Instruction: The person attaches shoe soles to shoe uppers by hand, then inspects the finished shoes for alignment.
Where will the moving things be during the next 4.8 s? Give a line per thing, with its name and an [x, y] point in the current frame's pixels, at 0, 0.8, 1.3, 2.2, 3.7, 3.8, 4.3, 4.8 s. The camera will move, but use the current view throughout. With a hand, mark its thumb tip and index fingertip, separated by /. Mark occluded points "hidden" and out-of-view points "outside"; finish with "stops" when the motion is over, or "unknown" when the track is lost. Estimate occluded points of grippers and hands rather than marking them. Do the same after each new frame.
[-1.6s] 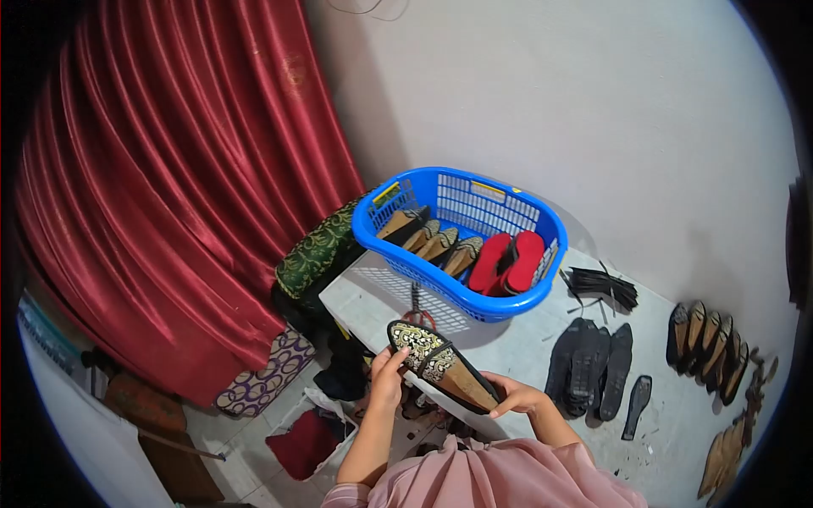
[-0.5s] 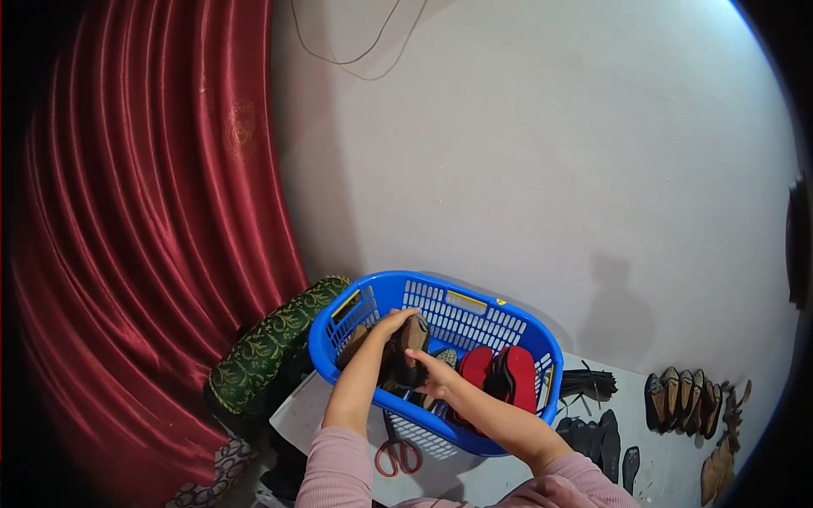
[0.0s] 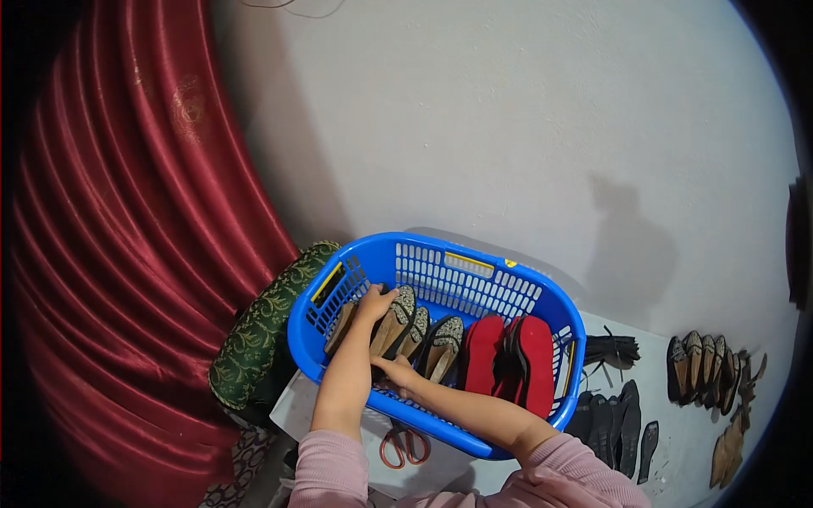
black flat shoe upper with patterned toe: [708, 366] [708, 366] [708, 366] [708, 366] [708, 371] [711, 372] [709, 414] [637, 494]
left hand: [391, 289]/[379, 288] [363, 264]/[359, 257] [401, 445]/[402, 435] [496, 489]/[497, 480] [639, 455]/[644, 435] [639, 455]/[644, 435] [680, 418]/[675, 416] [635, 499]/[636, 472]
right hand: [368, 354]/[370, 365] [399, 360]/[402, 351] [613, 468]/[621, 441] [674, 496]/[681, 486] [711, 368]/[717, 361] [721, 367]/[722, 363] [712, 445]/[716, 420] outside/[668, 477]

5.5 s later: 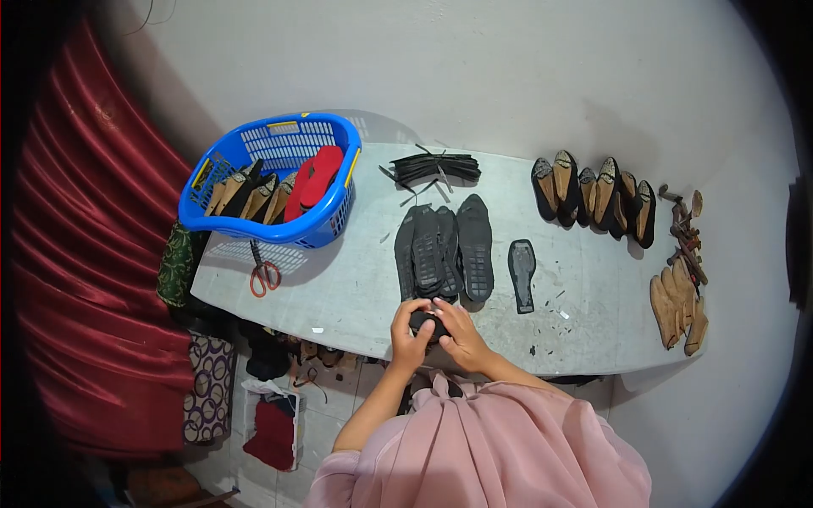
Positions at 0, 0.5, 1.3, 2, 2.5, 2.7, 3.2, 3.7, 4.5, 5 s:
black flat shoe upper with patterned toe: [427, 326] [422, 317] [443, 317] [461, 314] [447, 314] [447, 315] [454, 327] [458, 327] [462, 315] [463, 313]
left hand: [431, 325]/[426, 302] [401, 304]/[407, 302] [390, 303]/[388, 290] [425, 317]/[415, 301] [412, 315]/[408, 308] [416, 316]/[414, 309] [416, 320]/[410, 314] [418, 315]/[414, 308] [420, 310]/[413, 310] [422, 309]/[413, 305]
right hand: [440, 338]/[432, 310] [435, 340]/[433, 299] [476, 338]/[472, 305] [482, 290]/[487, 275] [464, 305]/[468, 275] [469, 331]/[469, 304] [433, 276]/[450, 277] [466, 274]/[467, 276] [493, 280]/[496, 265] [490, 259]/[483, 230]

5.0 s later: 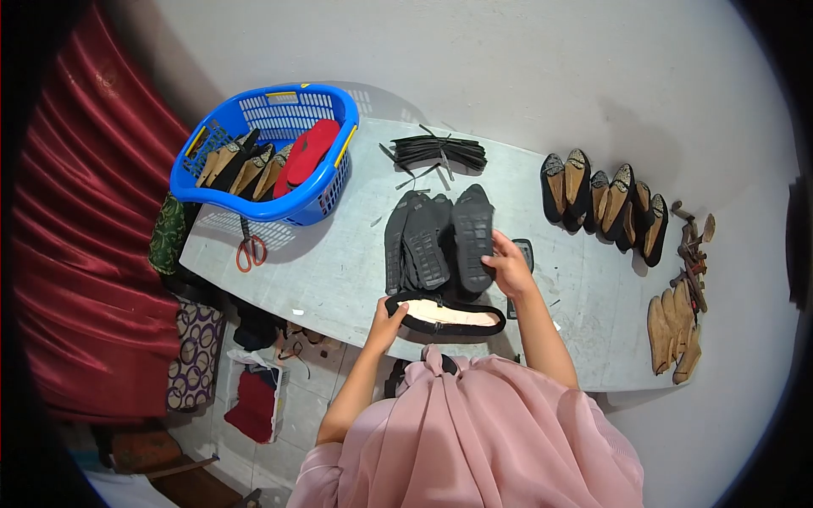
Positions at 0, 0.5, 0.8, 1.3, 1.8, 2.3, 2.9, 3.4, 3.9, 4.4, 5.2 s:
black flat shoe upper with patterned toe: [446, 316] [443, 314] [443, 314] [445, 321] [438, 323] [433, 327] [436, 322] [438, 321] [441, 331] stops
black rubber sole with red logo: hidden [472, 223] [472, 235] [481, 254] [440, 295] [439, 317] [437, 316] [437, 316] [439, 326] [438, 325] [445, 325]
black rubber sole: [474, 241] [426, 235] stops
left hand: [405, 304]/[397, 298] [406, 308]/[390, 291] [410, 311]/[397, 293] [395, 312]/[397, 300] [391, 312]/[395, 300] [383, 308]/[394, 300] [383, 309]/[389, 297] [383, 317]/[389, 303] [380, 324]/[389, 311] [370, 323]/[390, 312] [428, 319]/[422, 300]
right hand: [483, 262]/[479, 228] [461, 243]/[471, 232] [463, 271]/[486, 250] [490, 272]/[496, 261] [467, 327]/[477, 292] [466, 348]/[474, 306] [437, 342]/[438, 294] [438, 341]/[435, 293] [438, 351]/[433, 305] [437, 349]/[425, 307] [441, 347]/[434, 309]

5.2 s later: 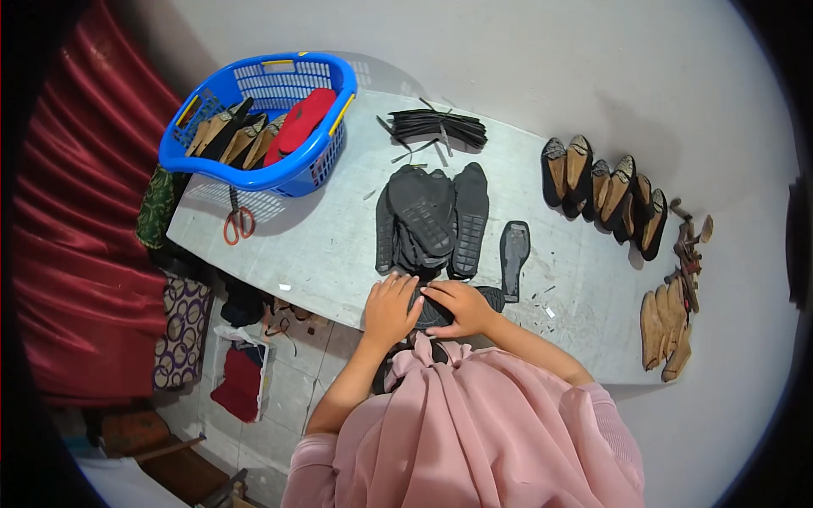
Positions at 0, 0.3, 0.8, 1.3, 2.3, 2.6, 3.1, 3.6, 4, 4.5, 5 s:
black rubber sole with red logo: [438, 306] [442, 302] [441, 304] [441, 303] [436, 305] [433, 304] [433, 317] [432, 328] [432, 325] [429, 319] [428, 317]
left hand: [421, 299]/[416, 278] [406, 300]/[401, 286] [409, 299]/[405, 284] [413, 294]/[407, 282] [402, 288]/[404, 280] [399, 276]/[397, 283] [394, 287]/[392, 304] [405, 317]/[396, 316] [403, 316]/[390, 318] [389, 314]/[394, 313] [382, 306]/[385, 306]
right hand: [433, 328]/[428, 288] [479, 313]/[494, 275] [478, 318]/[486, 280] [476, 321]/[487, 282] [466, 278]/[473, 284] [472, 279]/[477, 288] [471, 290]/[478, 294] [415, 319]/[433, 305] [410, 313]/[425, 297] [404, 309]/[424, 295] [415, 302]/[419, 293]

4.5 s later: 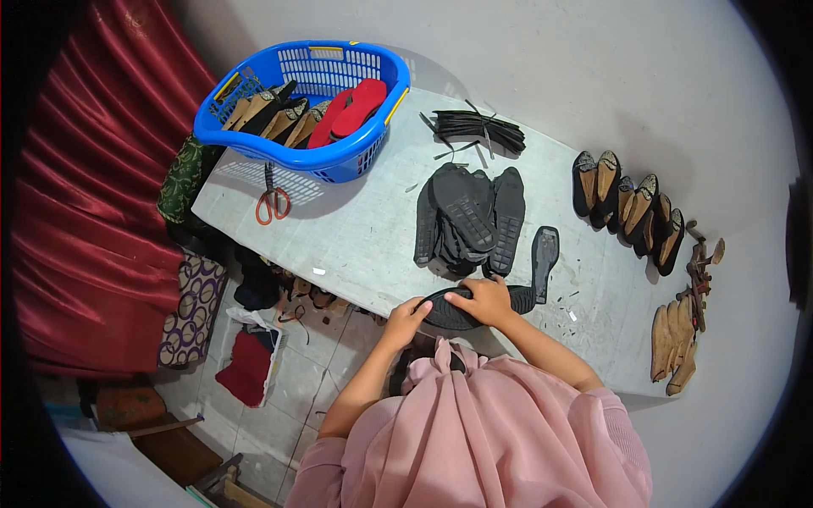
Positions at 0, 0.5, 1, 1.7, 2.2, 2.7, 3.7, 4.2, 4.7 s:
black flat shoe upper with patterned toe: [470, 306] [467, 308] [464, 300] [466, 303] [477, 308] [484, 302] [483, 291] [476, 293] [475, 294]
black rubber sole with red logo: [467, 311] [466, 309] [461, 304] [464, 316] [473, 317] [481, 309] [483, 296] [476, 300] [475, 299]
left hand: [429, 304]/[431, 304] [422, 296]/[423, 296] [447, 283]/[445, 274] [452, 293]/[451, 285] [471, 292]/[459, 291] [500, 300]/[482, 287] [519, 283]/[494, 284] [519, 288]/[494, 287] [502, 279]/[484, 281]
right hand: [447, 299]/[463, 288] [457, 293]/[457, 286] [446, 285]/[453, 278] [466, 305]/[490, 301] [492, 311]/[510, 302] [521, 301]/[525, 292] [532, 284]/[527, 287] [540, 286]/[525, 283] [505, 291]/[519, 273]

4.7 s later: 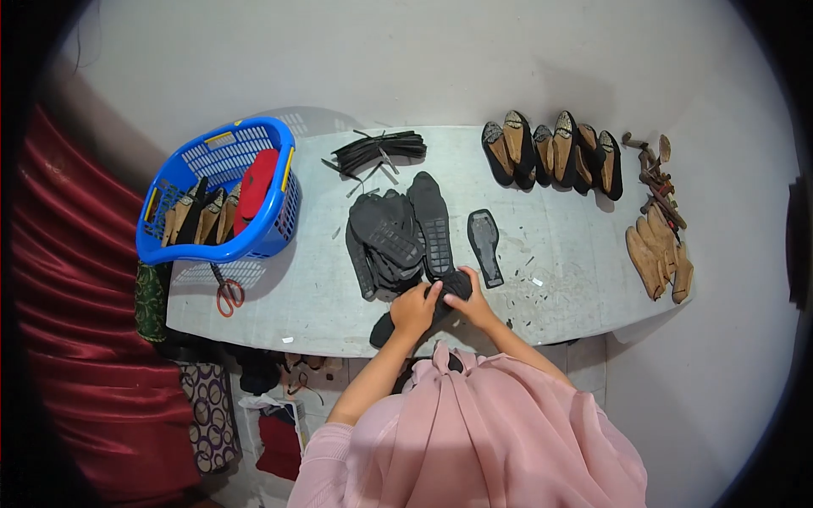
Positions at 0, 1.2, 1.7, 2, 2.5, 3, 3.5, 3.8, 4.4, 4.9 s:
black flat shoe upper with patterned toe: [423, 306] [412, 322] [436, 323] [425, 326] [436, 323] [437, 325] [436, 324] [436, 324] [438, 320] [432, 316]
black rubber sole with red logo: [426, 311] hidden hidden [427, 342] [438, 341] [438, 339] [439, 339] [438, 337] [440, 334] [434, 332]
left hand: [440, 284]/[429, 291] [401, 326]/[387, 292] [390, 344]/[383, 322] [390, 344]/[385, 327] [389, 343]/[387, 328] [389, 344]/[386, 328] [390, 342]/[384, 327] [393, 343]/[388, 329] [413, 314]/[408, 319] [414, 307]/[409, 313]
right hand: [449, 292]/[458, 269] [403, 342]/[391, 304] [397, 355]/[386, 323] [454, 313]/[458, 294] [476, 338]/[487, 327] [480, 326]/[488, 309] [483, 326]/[484, 307] [481, 323]/[485, 306] [480, 327]/[482, 310] [445, 318]/[450, 305]

